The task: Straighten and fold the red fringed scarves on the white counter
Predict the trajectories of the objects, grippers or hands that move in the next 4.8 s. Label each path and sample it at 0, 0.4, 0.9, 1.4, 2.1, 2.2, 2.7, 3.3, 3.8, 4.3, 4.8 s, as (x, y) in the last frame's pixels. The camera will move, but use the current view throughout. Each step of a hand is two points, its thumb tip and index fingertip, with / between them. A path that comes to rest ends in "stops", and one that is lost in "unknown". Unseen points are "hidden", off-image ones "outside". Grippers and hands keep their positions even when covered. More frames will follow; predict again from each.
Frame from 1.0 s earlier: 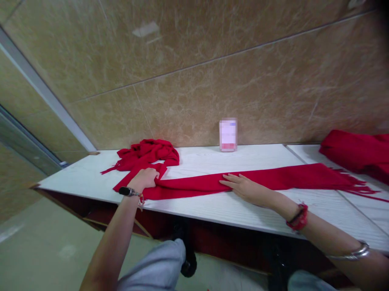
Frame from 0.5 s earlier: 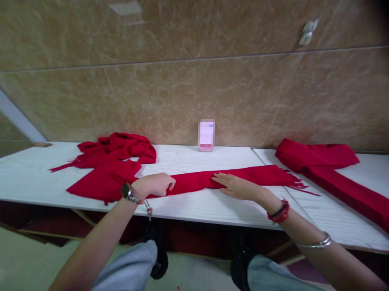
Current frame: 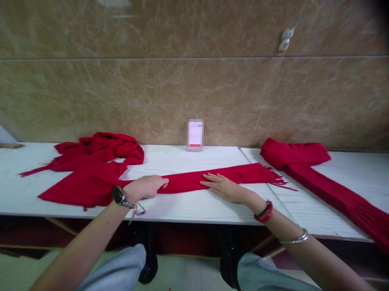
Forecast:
long red fringed scarf: (179, 182) (167, 182) (158, 184) (160, 183) (166, 182) (167, 182) (166, 182) (178, 182) (176, 184) (183, 182) (185, 182)
left hand: (155, 190)/(164, 191) (192, 194)/(197, 183) (195, 183)/(198, 174) (196, 185)/(196, 174) (216, 178)/(213, 166) (218, 180)/(214, 168) (216, 182)/(211, 170) (176, 187)/(174, 174) (167, 190)/(165, 178) (184, 179)/(185, 173) (195, 172)/(194, 174)
right hand: (210, 190)/(200, 183) (215, 187)/(207, 179) (207, 184)/(204, 171) (225, 179)/(220, 174) (227, 172)/(223, 163) (222, 176)/(218, 167) (239, 175)/(233, 167) (185, 183)/(182, 172) (210, 182)/(204, 177) (211, 186)/(204, 180) (206, 184)/(203, 183)

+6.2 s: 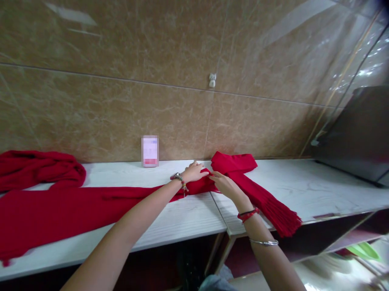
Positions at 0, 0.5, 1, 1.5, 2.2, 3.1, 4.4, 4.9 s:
left hand: (208, 176)/(205, 171) (180, 192)/(190, 183) (175, 194)/(191, 187) (176, 201)/(192, 193) (201, 188)/(200, 178) (202, 192)/(203, 182) stops

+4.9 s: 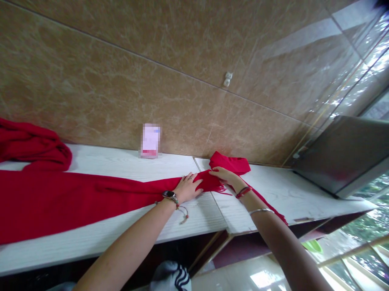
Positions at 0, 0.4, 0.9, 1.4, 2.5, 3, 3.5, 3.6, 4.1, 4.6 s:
long red fringed scarf: (125, 196) (124, 196) (126, 195) (125, 196) (119, 195) (108, 201) (114, 202) (116, 202) (116, 200) (121, 199)
left hand: (203, 190)/(203, 180) (204, 190)/(204, 181) (203, 191)/(204, 182) (204, 191)/(205, 183) (194, 200)/(190, 175) (66, 204)/(78, 173) unknown

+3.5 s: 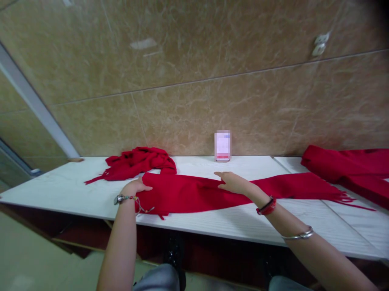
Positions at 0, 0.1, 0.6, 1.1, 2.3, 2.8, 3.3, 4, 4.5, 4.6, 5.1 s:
long red fringed scarf: (210, 194) (211, 194) (212, 192) (215, 193) (216, 194) (210, 189) (223, 191) (208, 189) (208, 188) (205, 188) (203, 192)
right hand: (219, 186)/(213, 174) (219, 187)/(213, 176) (224, 188)/(218, 183) (230, 191)/(223, 189) (240, 202)/(228, 196) (240, 204)/(228, 195) (245, 192)/(236, 183) (239, 198)/(232, 186) (270, 185)/(260, 176) (276, 180)/(264, 173) (288, 193)/(273, 189)

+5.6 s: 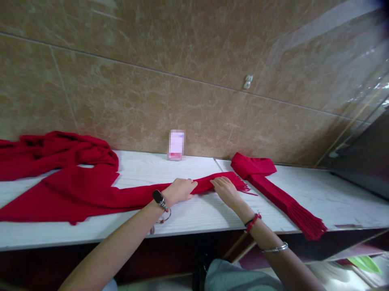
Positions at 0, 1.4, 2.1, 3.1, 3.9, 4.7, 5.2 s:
left hand: (192, 194)/(193, 189) (196, 200)/(204, 194) (196, 191)/(199, 183) (193, 193)/(191, 181) unknown
right hand: (215, 185)/(210, 184) (213, 191)/(212, 192) (214, 189)/(205, 187) (225, 182)/(220, 175) (230, 179)/(226, 176) (220, 180)/(215, 174) (228, 175)/(225, 168)

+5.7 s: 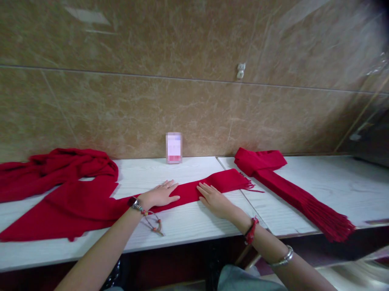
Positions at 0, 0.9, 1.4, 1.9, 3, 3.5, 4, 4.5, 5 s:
long red fringed scarf: (137, 199) (146, 204) (150, 204) (157, 202) (135, 206) (137, 207) (138, 206) (138, 205) (133, 204)
left hand: (179, 198)/(178, 185) (142, 209)/(145, 194) (142, 211)/(148, 194) (147, 207)/(153, 201) (183, 197)/(185, 184) (198, 200)/(197, 184) unknown
right hand: (201, 198)/(196, 188) (147, 225)/(144, 208) (156, 216)/(154, 200) (171, 209)/(170, 194) (190, 200)/(193, 186) (212, 183)/(211, 171) (233, 178)/(230, 172) (218, 182)/(213, 176) (202, 193)/(199, 187)

